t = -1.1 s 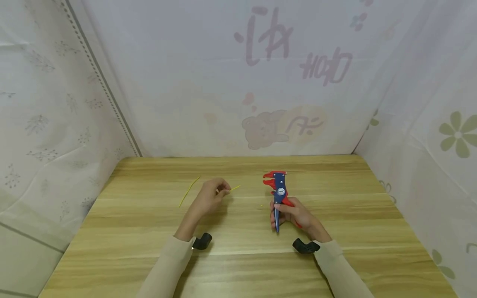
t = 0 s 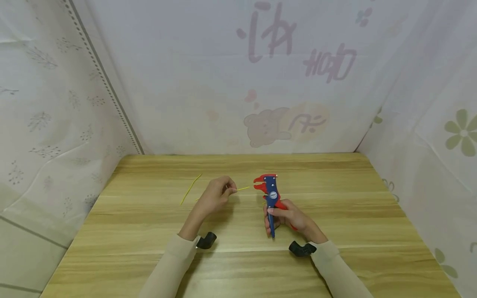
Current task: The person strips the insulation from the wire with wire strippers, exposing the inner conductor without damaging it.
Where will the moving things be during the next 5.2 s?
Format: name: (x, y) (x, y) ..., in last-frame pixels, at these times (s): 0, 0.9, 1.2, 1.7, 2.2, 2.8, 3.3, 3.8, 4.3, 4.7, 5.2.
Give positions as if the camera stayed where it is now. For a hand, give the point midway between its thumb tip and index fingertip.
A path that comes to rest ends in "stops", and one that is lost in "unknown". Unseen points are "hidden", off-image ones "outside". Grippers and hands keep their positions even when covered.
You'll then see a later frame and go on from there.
red and blue wire stripper: (273, 199) (270, 202) (270, 202) (271, 201) (272, 201) (272, 202) (271, 202) (270, 202) (273, 201) (273, 198) (284, 189)
short yellow wire: (238, 190) (240, 190) (241, 190) (242, 190) (243, 191) (242, 191) (242, 191) (241, 192) (240, 193) (234, 188) (226, 184)
left hand: (231, 192) (234, 192) (235, 192) (235, 192) (236, 195) (236, 194) (236, 194) (235, 195) (234, 195) (228, 190) (220, 187)
right hand: (263, 214) (260, 218) (261, 219) (262, 218) (264, 218) (262, 218) (261, 218) (261, 218) (263, 217) (260, 212) (270, 201)

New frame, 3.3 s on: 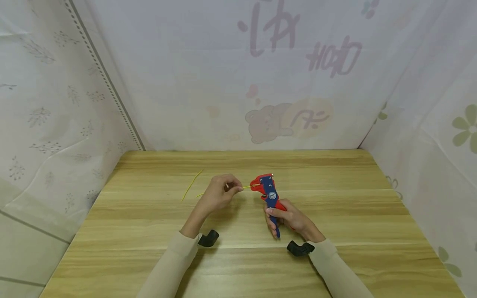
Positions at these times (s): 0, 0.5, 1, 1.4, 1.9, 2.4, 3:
red and blue wire stripper: (272, 199) (272, 199) (274, 198) (274, 194) (285, 185) (291, 182) (301, 180)
short yellow wire: (243, 188) (242, 189) (241, 189) (235, 184) (227, 181) (217, 179) (209, 180)
left hand: (237, 190) (236, 191) (235, 191) (229, 186) (221, 183) (211, 182) (202, 183)
right hand: (262, 215) (262, 215) (264, 213) (261, 208) (271, 197) (280, 191) (292, 190)

